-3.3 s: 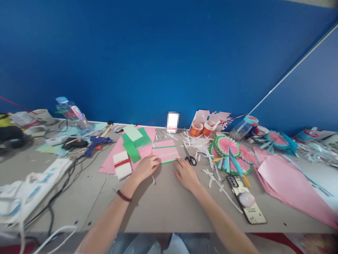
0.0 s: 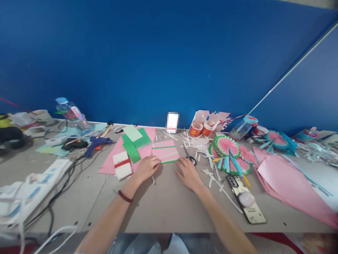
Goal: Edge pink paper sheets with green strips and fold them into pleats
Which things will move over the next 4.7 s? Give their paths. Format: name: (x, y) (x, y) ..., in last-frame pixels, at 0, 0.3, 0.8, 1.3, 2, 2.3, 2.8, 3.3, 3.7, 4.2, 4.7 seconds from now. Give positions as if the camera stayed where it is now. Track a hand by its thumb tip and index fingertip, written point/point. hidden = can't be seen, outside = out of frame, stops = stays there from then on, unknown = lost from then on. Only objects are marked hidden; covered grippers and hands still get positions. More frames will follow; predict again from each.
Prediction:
green paper strip: (168, 162) (168, 163) (168, 170) (166, 172) stops
roll of double-sided tape: hidden hidden hidden hidden hidden hidden (204, 161) (205, 144) (170, 161) (168, 166) (172, 160)
left hand: (158, 163)/(161, 165) (158, 164)/(161, 165) (160, 164)/(163, 165) (156, 160)/(160, 159) (149, 155)/(150, 154) (147, 156)/(149, 155) (150, 155)/(152, 153) (157, 158)/(160, 155) (170, 176)/(163, 149) (169, 173)/(169, 156) (168, 170)/(172, 164)
right hand: (177, 170)/(175, 162) (178, 169)/(175, 163) (179, 170)/(175, 171) (182, 165)/(179, 164) (190, 161)/(188, 156) (183, 165)/(179, 162) (204, 164)/(201, 164) (203, 151)/(204, 150) (174, 163)/(173, 163) (171, 169)/(170, 167) (174, 169)/(172, 166)

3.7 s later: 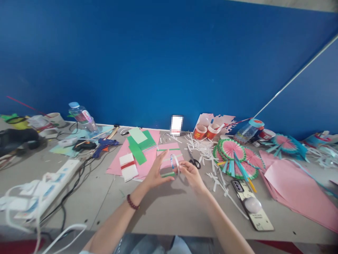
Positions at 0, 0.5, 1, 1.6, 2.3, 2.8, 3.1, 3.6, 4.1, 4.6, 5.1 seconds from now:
roll of double-sided tape: (175, 164) (173, 168) (176, 163) (175, 167) (180, 171) (183, 170) (187, 169) (180, 168) (176, 169) (176, 170) (175, 167)
left hand: (174, 178)/(168, 152) (174, 175)/(173, 158) (172, 173)/(176, 167) (167, 165)/(168, 164) (159, 157)/(157, 153) (157, 156)/(156, 154) (159, 157)/(158, 156) (158, 156)/(157, 156) (159, 157)/(158, 156) (161, 158)/(160, 157) (159, 156)/(158, 155)
right hand: (179, 166)/(178, 166) (176, 171)/(174, 169) (179, 171)/(176, 168) (175, 174)/(173, 166) (178, 171)/(175, 167) (182, 170)/(178, 168) (184, 167)/(182, 166) (181, 170)/(180, 171) (179, 169)/(180, 173) (180, 164)/(183, 173) (179, 168)/(179, 170)

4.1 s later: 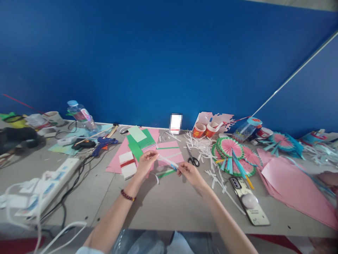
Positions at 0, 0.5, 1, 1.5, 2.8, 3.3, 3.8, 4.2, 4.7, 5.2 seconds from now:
roll of double-sided tape: (175, 167) (175, 168) (174, 165) (178, 164) (187, 165) (180, 164) (181, 170) (177, 174) (179, 170) (186, 164)
left hand: (158, 155)/(157, 155) (161, 156)/(160, 155) (158, 155)/(157, 154) (159, 156)/(158, 152) (161, 171)/(167, 169) (165, 163)/(166, 161) (167, 168)/(169, 168) (168, 169)/(170, 168) (160, 165)/(164, 158) (160, 168)/(165, 167)
right hand: (178, 167)/(179, 171) (179, 162)/(182, 171) (178, 166)/(179, 168) (176, 166)/(178, 163) (181, 160)/(182, 162) (176, 162)/(173, 163) (181, 174)/(178, 167) (174, 174)/(174, 173) (176, 168)/(176, 170) (182, 161)/(182, 163)

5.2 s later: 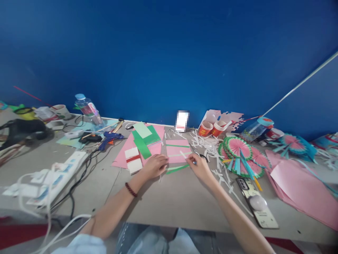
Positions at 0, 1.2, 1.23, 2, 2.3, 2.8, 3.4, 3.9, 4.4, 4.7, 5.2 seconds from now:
right hand: (188, 159)/(188, 161) (177, 162)/(177, 164) stops

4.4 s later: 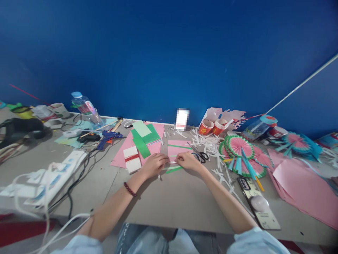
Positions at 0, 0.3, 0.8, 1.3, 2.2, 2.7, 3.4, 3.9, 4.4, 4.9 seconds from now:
left hand: (164, 162)/(170, 162) (164, 163)/(170, 163) (164, 163)/(170, 163) (164, 163)/(171, 162) (162, 164)/(170, 164) (162, 165)/(170, 164) (163, 165)/(170, 164) (163, 165)/(170, 164) (163, 165)/(169, 164) (168, 169)/(176, 165)

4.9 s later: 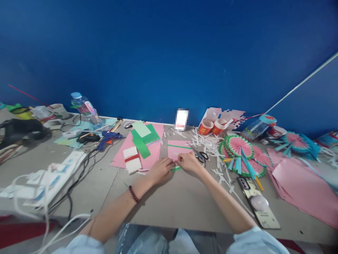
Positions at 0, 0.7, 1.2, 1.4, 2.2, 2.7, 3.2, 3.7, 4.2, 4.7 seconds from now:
green paper strip: (175, 169) (175, 169) (175, 169) (175, 169) (175, 169) (175, 169) (175, 169) (175, 169) (175, 169) (186, 165)
left hand: (168, 169)/(176, 165) (171, 170)/(176, 165) (170, 171)/(175, 166) (170, 171)/(175, 166) (170, 171)/(176, 163) (170, 171)/(176, 163) (170, 171)/(177, 163) (174, 170)/(177, 168) (178, 172)/(180, 164) (178, 170)/(179, 161)
right hand: (176, 160)/(179, 163) (179, 160)/(179, 160) (179, 160)/(180, 162) (179, 161)/(181, 162) (180, 161)/(182, 162) (183, 162)/(183, 161) (183, 162)/(183, 162) (182, 162)/(184, 161) (185, 163)/(183, 163) (185, 158)/(182, 160)

